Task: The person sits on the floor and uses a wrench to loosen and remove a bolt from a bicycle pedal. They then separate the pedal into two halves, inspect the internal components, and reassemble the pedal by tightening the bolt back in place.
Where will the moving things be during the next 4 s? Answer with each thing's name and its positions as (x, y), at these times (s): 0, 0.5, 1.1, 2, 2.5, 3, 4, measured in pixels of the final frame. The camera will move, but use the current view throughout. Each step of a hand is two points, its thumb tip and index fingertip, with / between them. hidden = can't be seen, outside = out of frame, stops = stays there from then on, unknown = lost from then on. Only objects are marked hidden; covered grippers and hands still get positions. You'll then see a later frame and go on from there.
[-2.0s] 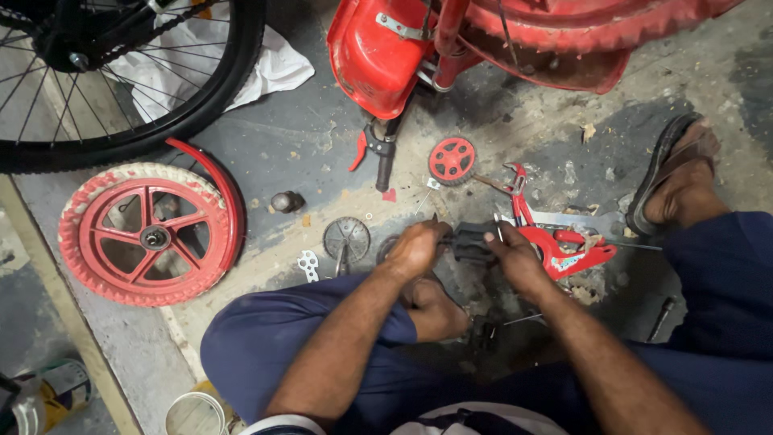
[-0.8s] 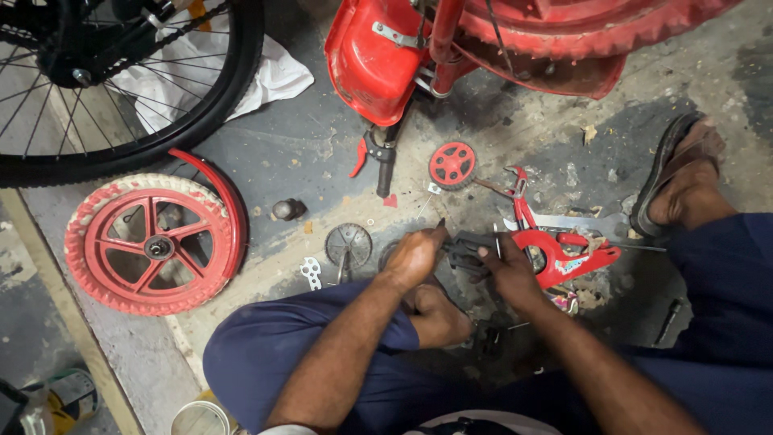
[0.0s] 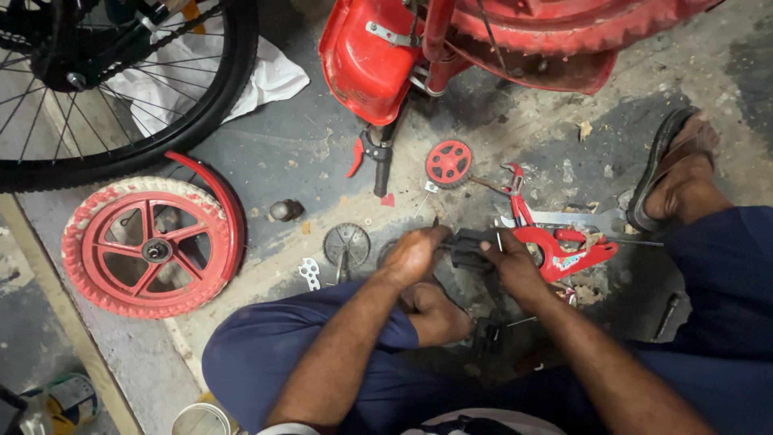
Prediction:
black bicycle pedal: (473, 249) (474, 249) (471, 250) (471, 249) (472, 249) (476, 260) (464, 263)
silver wrench: (499, 240) (499, 237) (499, 240) (499, 239) (500, 238) (502, 244) (475, 230)
left hand: (437, 255)/(446, 236) (436, 248)/(450, 236) (435, 248)/(447, 236) (435, 246)/(447, 235) (436, 245)/(447, 238) (465, 246)/(443, 222) (459, 241)/(444, 229)
right hand: (483, 244)/(480, 237) (484, 241)/(480, 237) (482, 244)/(480, 239) (481, 241)/(479, 240) (482, 244)/(479, 241) (485, 249)/(482, 250) (492, 238)/(470, 223)

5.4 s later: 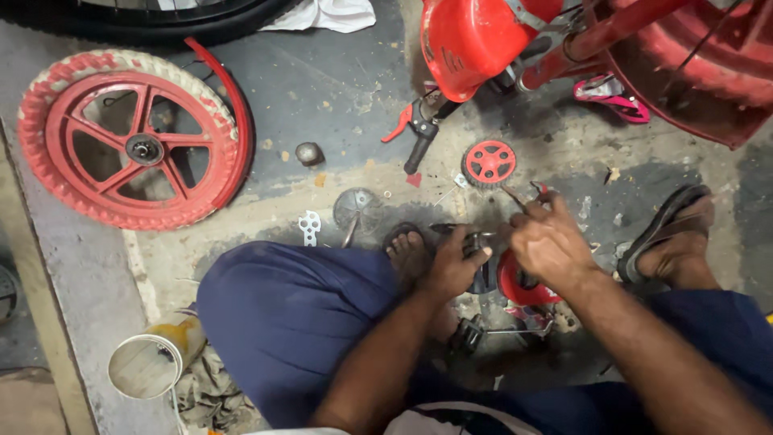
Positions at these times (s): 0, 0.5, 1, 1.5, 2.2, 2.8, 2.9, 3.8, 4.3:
black bicycle pedal: (482, 273) (477, 269) (473, 266) (469, 268) stops
silver wrench: (505, 234) (500, 236) (495, 237) hidden hidden (487, 240) stops
left hand: (492, 251)/(481, 229) (502, 246)/(498, 224) (481, 243)/(469, 223) (477, 247)/(467, 227) (479, 248)/(468, 225) (473, 246)/(463, 225) (474, 244)/(464, 222) (481, 254)/(470, 232) (477, 247)/(466, 227)
right hand: (520, 244)/(506, 234) (459, 260)/(467, 255) (502, 244)/(495, 231) (446, 261)/(442, 243) (483, 239)/(488, 240) (489, 258)/(481, 246) (473, 253)/(463, 234) (448, 262)/(460, 258) (486, 261)/(474, 240)

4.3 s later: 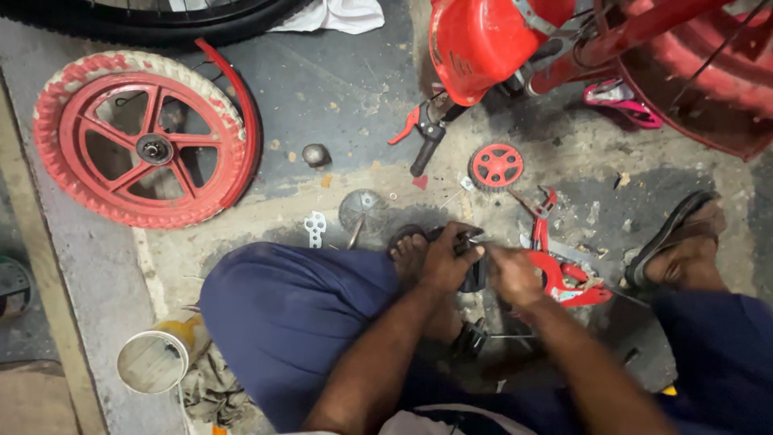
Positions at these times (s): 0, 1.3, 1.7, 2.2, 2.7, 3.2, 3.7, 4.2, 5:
black bicycle pedal: (472, 273) (486, 274) stops
silver wrench: (493, 247) (537, 268) (535, 241) (480, 256) (542, 246) (507, 250) (506, 250) (501, 246) (452, 256)
left hand: (481, 251)/(471, 230) (490, 252)/(473, 231) (491, 255)/(473, 233) (491, 257)/(478, 236) (491, 253)/(475, 232) (492, 256)/(479, 235) (489, 255)/(474, 235) (489, 258)/(475, 239) (489, 267)/(484, 248)
right hand: (491, 265)/(480, 243) (541, 237)/(535, 243) (523, 237)/(541, 235) (475, 256)/(478, 244) (544, 232)/(544, 229) (507, 239)/(491, 240) (506, 237)/(487, 239) (504, 236)/(489, 239) (460, 265)/(456, 244)

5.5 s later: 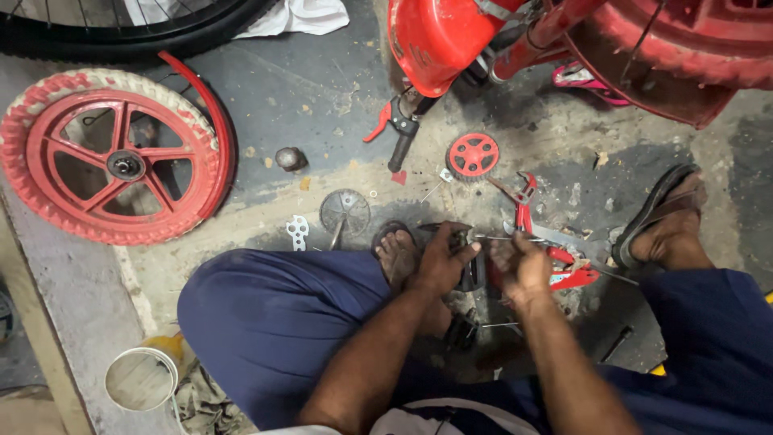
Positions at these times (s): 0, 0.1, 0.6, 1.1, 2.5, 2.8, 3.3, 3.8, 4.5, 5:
black bicycle pedal: (470, 271) (471, 271) (473, 270) (471, 269) (472, 267) (470, 268) (464, 264) (467, 242) (490, 263) (481, 256)
silver wrench: (510, 239) (497, 242) (487, 247) (484, 246) (485, 243) (484, 245) (501, 246) (507, 251) (531, 272) (532, 271)
left hand: (479, 248)/(465, 229) (478, 249)/(465, 231) (474, 250)/(463, 231) (474, 249)/(465, 232) (475, 248)/(469, 228) (472, 253)/(467, 229) (471, 244)/(464, 225) (445, 210)/(447, 197) (438, 196)/(431, 186) (439, 175)/(449, 173)
right hand: (516, 226)/(510, 226) (504, 229)/(492, 230) (486, 232)/(469, 230) (483, 232)/(466, 232) (496, 225)/(476, 224) (488, 229)/(471, 224) (531, 233)/(517, 232) (462, 253)/(465, 254) (489, 283)/(495, 263) (482, 278)/(487, 254)

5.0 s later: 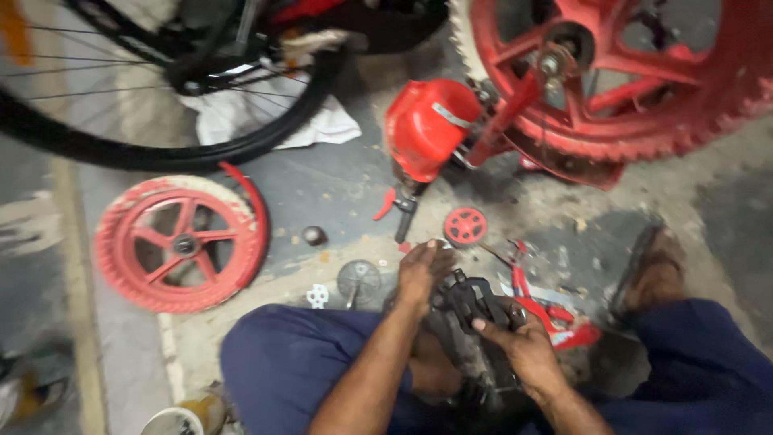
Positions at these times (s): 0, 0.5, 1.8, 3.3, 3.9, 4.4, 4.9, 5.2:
black bicycle pedal: (475, 306) (423, 317) (414, 319) (413, 324) stops
silver wrench: (519, 317) (469, 314) (461, 321) stops
left hand: (434, 240)/(443, 239) (393, 296)/(411, 280) (386, 301)/(400, 288) (393, 302)/(399, 291) (398, 302)/(395, 291) (391, 303)/(399, 291) (390, 306)/(396, 288) (384, 305)/(399, 292)
right hand: (477, 324)/(480, 305) (428, 335)/(424, 310) (425, 337)/(423, 328) (422, 341)/(426, 340) (421, 342)/(427, 340) (422, 341)/(425, 333) (422, 341)/(423, 335) (421, 340)/(420, 329)

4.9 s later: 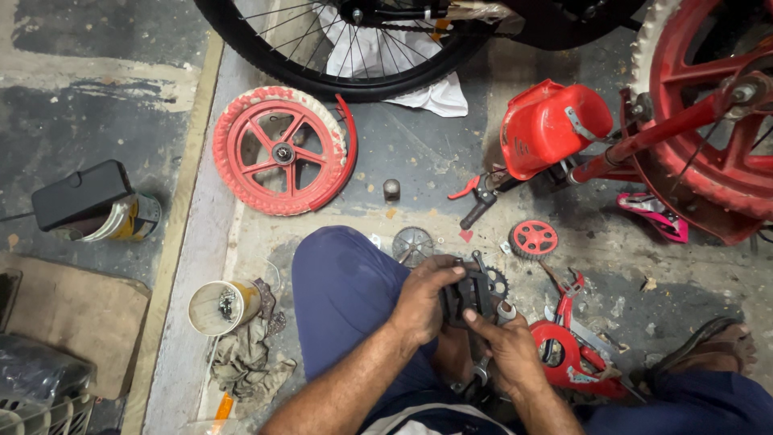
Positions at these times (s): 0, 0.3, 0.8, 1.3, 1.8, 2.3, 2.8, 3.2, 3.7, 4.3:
black bicycle pedal: (465, 297) (465, 296) (464, 297) (468, 297) (575, 297) (560, 333) (531, 325) (524, 319) (523, 313) (522, 312)
silver wrench: (506, 312) (506, 311) (505, 311) (505, 312) (606, 327) (582, 350) (553, 336) (546, 331) (545, 323) (545, 318)
left hand: (455, 271)/(463, 259) (450, 267)/(466, 263) (452, 270)/(464, 259) (458, 269)/(460, 261) (484, 239)/(483, 226) (487, 249)/(489, 240) (498, 286)/(498, 283) (491, 291)/(500, 280) (492, 287)/(505, 281) (491, 290)/(507, 283)
right hand: (468, 315)/(469, 312) (468, 313)/(469, 305) (466, 315)/(468, 303) (468, 316)/(470, 304) (570, 308)/(575, 306) (554, 335)/(558, 329) (532, 325)/(544, 317) (525, 322)/(534, 310) (524, 313)/(530, 302) (526, 312)/(530, 302)

